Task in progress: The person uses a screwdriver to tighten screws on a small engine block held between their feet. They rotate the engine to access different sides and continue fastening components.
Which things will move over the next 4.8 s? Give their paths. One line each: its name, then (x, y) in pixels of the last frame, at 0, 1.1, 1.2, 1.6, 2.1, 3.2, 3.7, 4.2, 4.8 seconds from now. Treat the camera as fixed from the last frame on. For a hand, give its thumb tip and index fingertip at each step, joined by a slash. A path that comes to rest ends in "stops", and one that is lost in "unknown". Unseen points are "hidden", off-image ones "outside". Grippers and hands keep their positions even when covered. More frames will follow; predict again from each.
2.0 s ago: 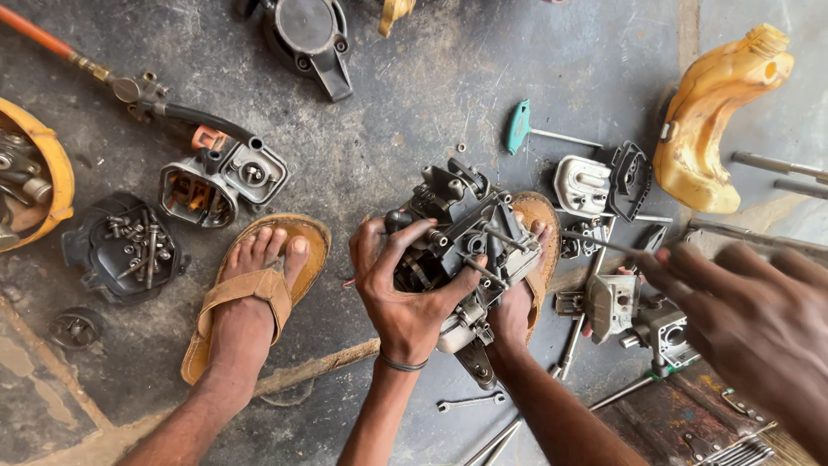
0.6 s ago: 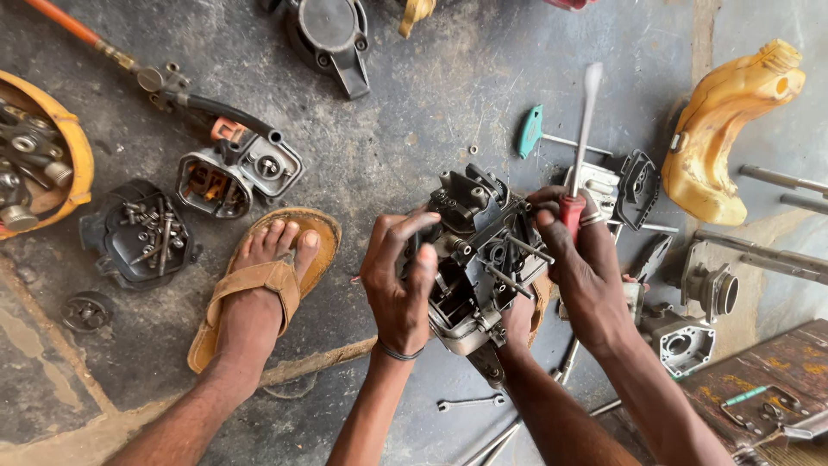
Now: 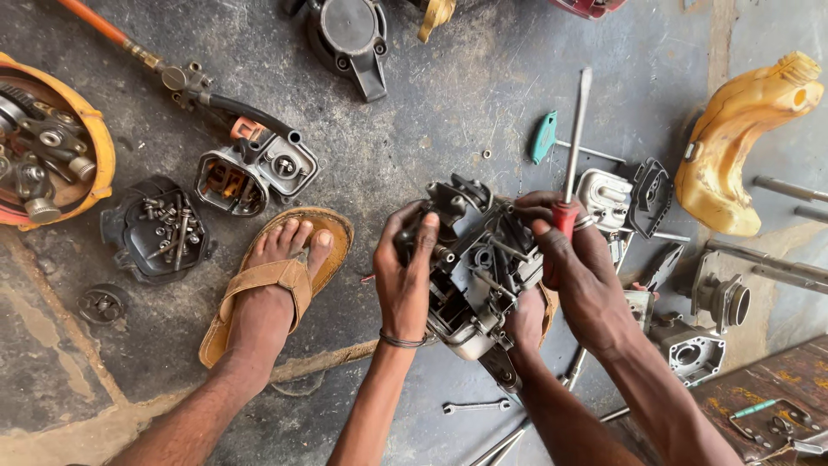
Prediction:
small metal engine block: (472, 268) (450, 228) (455, 229) (489, 223) (461, 232) (472, 242) (474, 251) (470, 250) (467, 253)
red-handled screwdriver: (568, 194) (572, 148) (571, 149) (684, 172) (651, 190) (575, 324) (548, 314) (544, 309) (511, 323)
left hand: (431, 218)/(428, 201) (499, 276)/(458, 195) (504, 286)/(471, 168) (558, 247)/(540, 121) (520, 143)/(432, 145) (480, 144)/(465, 134) (471, 142)/(465, 139) stops
right hand: (540, 225)/(521, 211) (544, 183)/(543, 166) (545, 182)/(543, 163) (642, 197)/(642, 183) (622, 211)/(621, 197) (506, 258)/(495, 259) (505, 258)/(497, 262) (504, 261)/(501, 267) (511, 334)/(507, 317)

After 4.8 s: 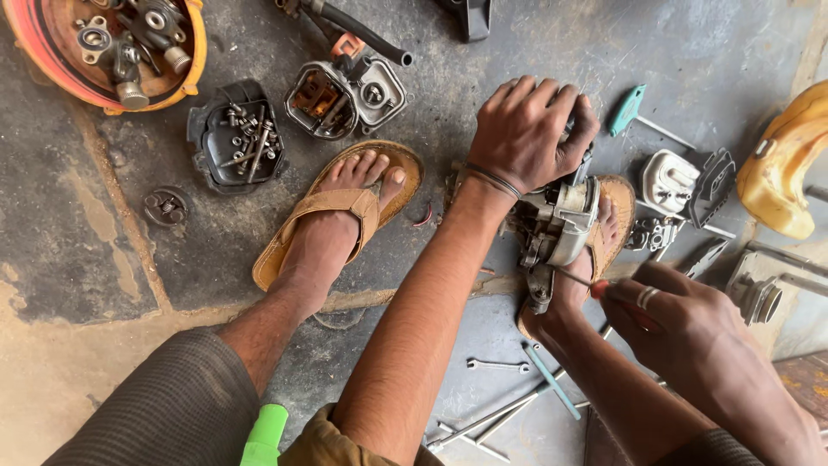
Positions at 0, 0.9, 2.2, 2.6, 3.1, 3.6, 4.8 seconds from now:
right hand: (594, 298)/(591, 281) (608, 308)/(597, 290) (593, 300)/(588, 281) (607, 300)/(594, 274) (616, 306)/(605, 281) (629, 315)/(616, 284) (617, 304)/(607, 279)

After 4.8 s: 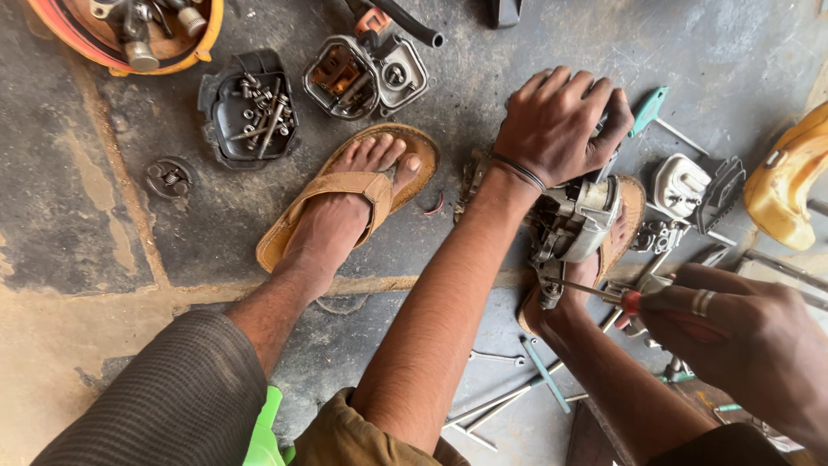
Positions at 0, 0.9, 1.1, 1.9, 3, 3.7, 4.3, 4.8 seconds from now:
red-handled screwdriver: (626, 302) (631, 304) (622, 303) (639, 308) (635, 313) (609, 296) stops
right hand: (635, 313)/(626, 287) (649, 319)/(637, 294) (651, 326)/(635, 295) (662, 338)/(644, 304) (648, 333)/(636, 305) (635, 327)/(625, 305) (623, 321)/(612, 296) (623, 321)/(610, 293)

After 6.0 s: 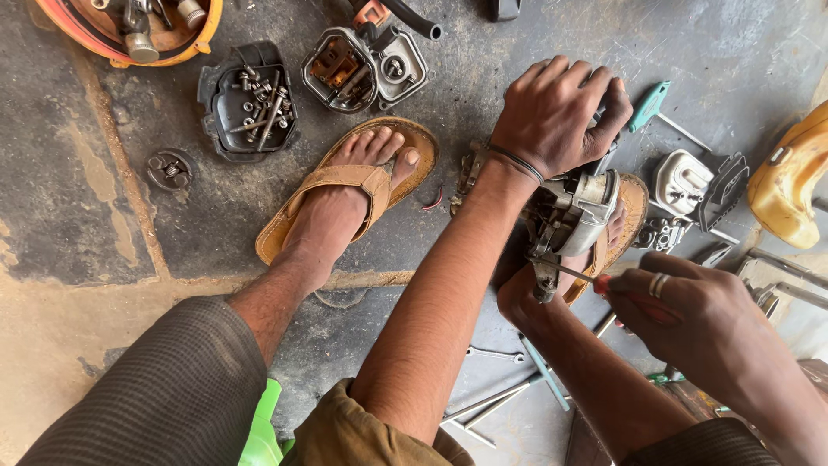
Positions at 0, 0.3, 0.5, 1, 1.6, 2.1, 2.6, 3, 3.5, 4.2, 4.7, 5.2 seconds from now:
small metal engine block: (567, 205) (566, 205) (568, 205) (567, 204) (565, 207) (565, 203) (569, 202) (565, 203) (571, 204) (552, 202) (548, 203) (535, 200)
red-handled screwdriver: (598, 282) (577, 285) (604, 294) (609, 292) (597, 287) (599, 290) (602, 289) (614, 296) (609, 258) (572, 234) (586, 225) (593, 186)
left hand: (619, 93)/(600, 89) (619, 92)/(599, 88) (622, 93)/(599, 89) (619, 90)/(598, 86) (618, 89)/(599, 87) (619, 90)/(598, 87) (618, 93)/(598, 90) (621, 91)/(600, 80) (383, 183)/(431, 146) (336, 202)/(405, 162) (326, 210)/(403, 160) (337, 197)/(401, 154)
right hand: (611, 300)/(602, 281) (593, 299)/(585, 279) (619, 313)/(612, 290) (624, 313)/(618, 289) (614, 309)/(608, 289) (617, 315)/(607, 291) (623, 324)/(603, 291) (628, 319)/(621, 289) (624, 305)/(613, 275) (601, 283)/(578, 251) (546, 277)/(533, 255) (474, 278)/(473, 266)

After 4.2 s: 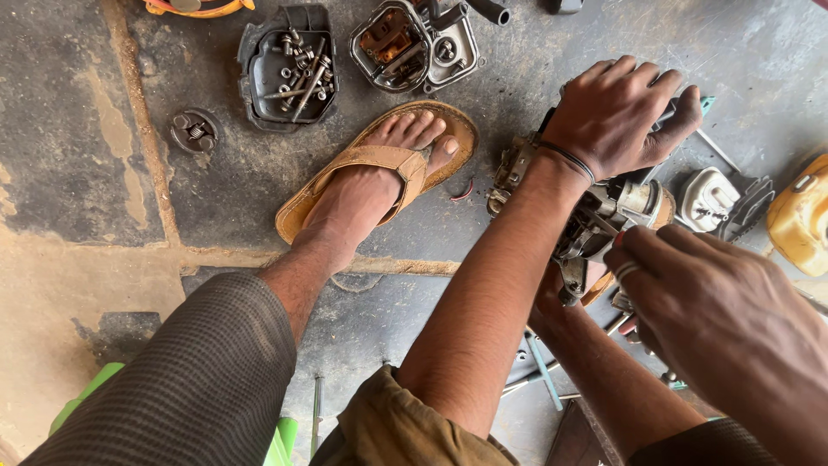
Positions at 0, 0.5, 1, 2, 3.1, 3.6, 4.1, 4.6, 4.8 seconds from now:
small metal engine block: (598, 205) (594, 205) (586, 201) (603, 189) (604, 179) (580, 186) (582, 189) (569, 186) (573, 185)
red-handled screwdriver: (620, 239) (629, 232) (640, 193) (644, 240) (616, 253) (625, 253) (641, 251) (627, 239) (650, 252)
left hand: (367, 178)/(448, 144) (354, 185)/(445, 142) (369, 173)/(449, 135) (695, 98)/(661, 98) (691, 105)/(666, 83) (385, 165)/(456, 141) (371, 170)/(440, 145) stops
right hand: (645, 292)/(624, 258) (579, 280)/(567, 256) (499, 273)/(499, 260) (651, 283)/(655, 268) (615, 298)/(624, 274) (630, 290)/(636, 272) (631, 285)/(636, 262) (635, 255)/(629, 236) (649, 263)/(641, 241)

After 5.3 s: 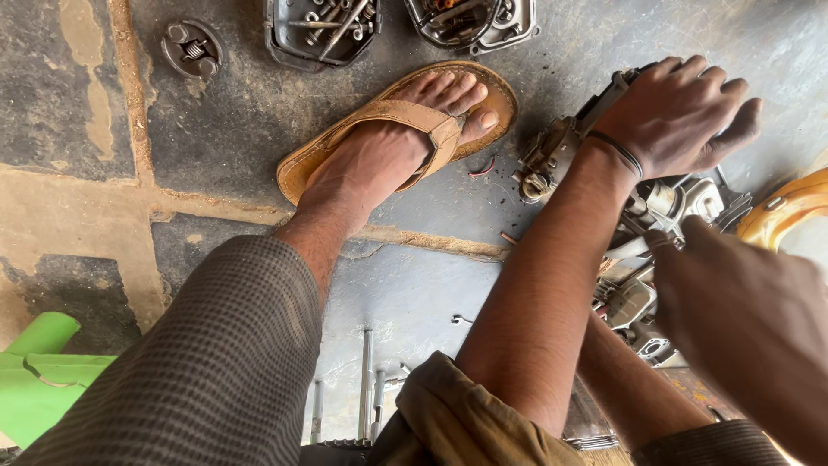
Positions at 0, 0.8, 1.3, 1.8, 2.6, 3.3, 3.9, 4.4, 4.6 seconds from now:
red-handled screwdriver: (653, 239) (665, 276) (668, 238) (674, 206) (675, 229) (634, 253) (620, 247) (607, 254) (599, 269)
left hand: (421, 132)/(496, 120) (415, 130)/(497, 118) (636, 121)/(656, 95) (757, 116)/(730, 88) (753, 121)/(728, 92) (758, 122)/(730, 97) (756, 125)/(733, 92) (756, 118)/(721, 96) (755, 117)/(719, 99)
right hand: (667, 285)/(672, 260) (683, 306)/(666, 271) (680, 273)/(680, 248) (550, 250)/(544, 232) (589, 235)/(584, 212) (641, 289)/(634, 262) (625, 299)/(612, 267) (612, 308)/(595, 279) (600, 315)/(591, 279)

